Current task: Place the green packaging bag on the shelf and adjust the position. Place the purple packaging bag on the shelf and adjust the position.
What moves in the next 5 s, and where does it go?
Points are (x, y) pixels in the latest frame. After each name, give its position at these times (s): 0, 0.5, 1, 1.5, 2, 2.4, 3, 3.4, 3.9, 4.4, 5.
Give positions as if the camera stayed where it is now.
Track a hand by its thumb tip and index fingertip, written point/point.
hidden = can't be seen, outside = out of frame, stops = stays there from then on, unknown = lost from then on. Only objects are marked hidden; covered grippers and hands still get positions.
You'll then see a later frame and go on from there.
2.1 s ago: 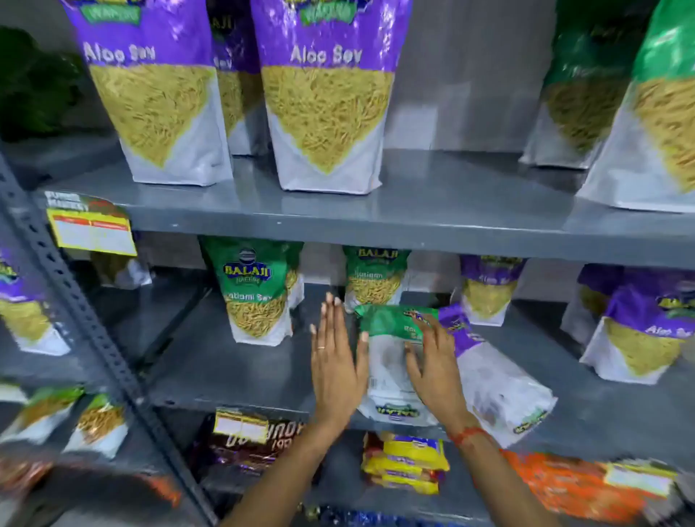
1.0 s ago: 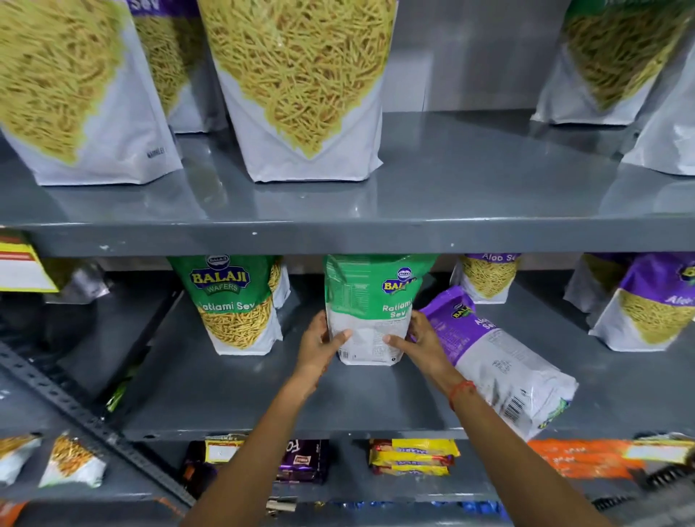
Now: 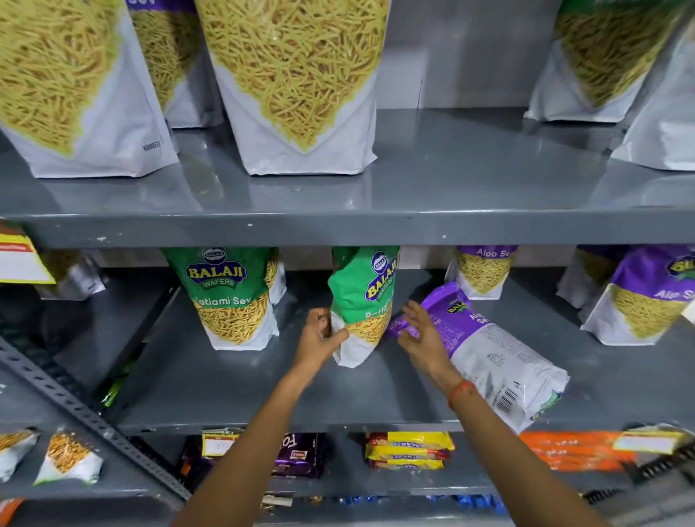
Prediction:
purple Balaji Aloo Sev bag: (489, 355) (489, 355) (489, 355) (489, 355) (463, 354) (475, 340) (492, 297) (506, 294) (497, 297) (507, 297) (532, 287)
left hand: (349, 335)/(334, 317) (346, 350)/(327, 324) (339, 338)/(333, 320) (348, 338)/(317, 322) (470, 358)/(472, 371) (502, 361)/(502, 353) (495, 311)/(477, 295) (541, 341)/(498, 317) (516, 339)/(483, 313) (477, 322)/(484, 302) (586, 344)/(578, 300)
right hand: (399, 340)/(407, 307) (371, 336)/(383, 292) (375, 332)/(388, 301) (416, 318)/(423, 289) (493, 341)/(501, 348) (526, 342)/(522, 346) (522, 323)/(530, 297) (555, 316)/(545, 315) (535, 342)/(534, 322) (528, 342)/(535, 302) (642, 310)/(653, 286)

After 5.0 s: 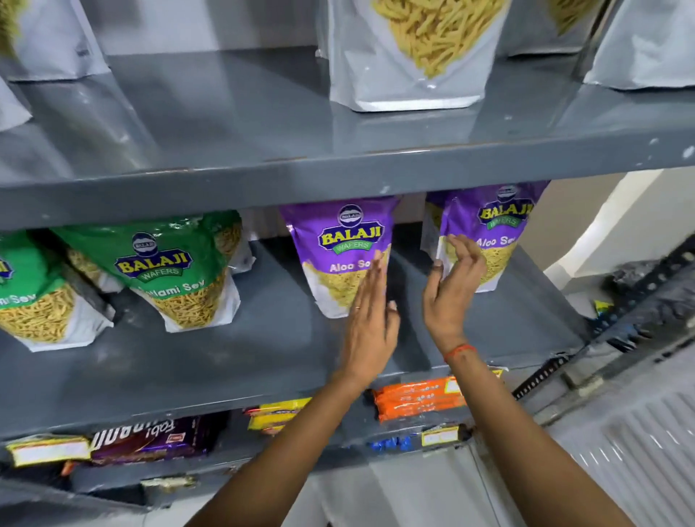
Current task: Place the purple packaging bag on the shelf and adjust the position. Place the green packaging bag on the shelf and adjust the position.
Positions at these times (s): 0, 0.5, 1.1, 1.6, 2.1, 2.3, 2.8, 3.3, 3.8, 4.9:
green Balaji Ratlami Sev bag: (163, 273) (163, 273) (163, 273) (163, 273) (163, 273) (163, 273) (163, 273) (163, 273) (163, 273) (160, 338)
purple Balaji Aloo Sev bag: (344, 252) (344, 252) (344, 252) (344, 252) (344, 252) (347, 254) (365, 300) stops
purple Balaji Aloo Sev bag: (489, 230) (478, 229) (516, 274) (552, 279) stops
left hand: (389, 302)/(378, 259) (461, 291)/(439, 267) (501, 347)/(477, 321) (513, 328)/(461, 283) (336, 313)/(310, 281) (332, 312)/(326, 295) (347, 368)/(336, 346) (298, 349)/(247, 308) (170, 323)/(126, 308) (152, 405)/(145, 375)
right hand: (445, 262)/(453, 237) (495, 275)/(514, 249) (537, 339)/(548, 305) (578, 315)/(587, 294) (372, 282)/(387, 261) (375, 290)/(373, 281) (389, 347)/(390, 330) (362, 342)/(369, 310) (219, 310)/(246, 288) (186, 383)/(232, 350)

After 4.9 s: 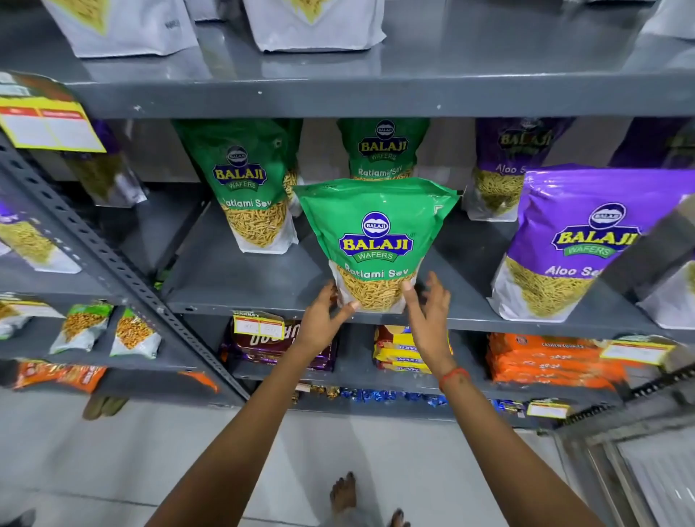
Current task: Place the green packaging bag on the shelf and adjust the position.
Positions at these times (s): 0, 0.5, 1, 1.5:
green Balaji Ratlami Sev bag: (245, 187) (245, 187) (251, 191) (229, 228)
left hand: (357, 303)/(343, 281) (276, 258)/(244, 235) (246, 245)/(235, 224) (225, 290)/(221, 273)
right hand: (403, 286)/(423, 272) (287, 245)/(289, 235) (255, 224)/(280, 209) (234, 277)/(262, 254)

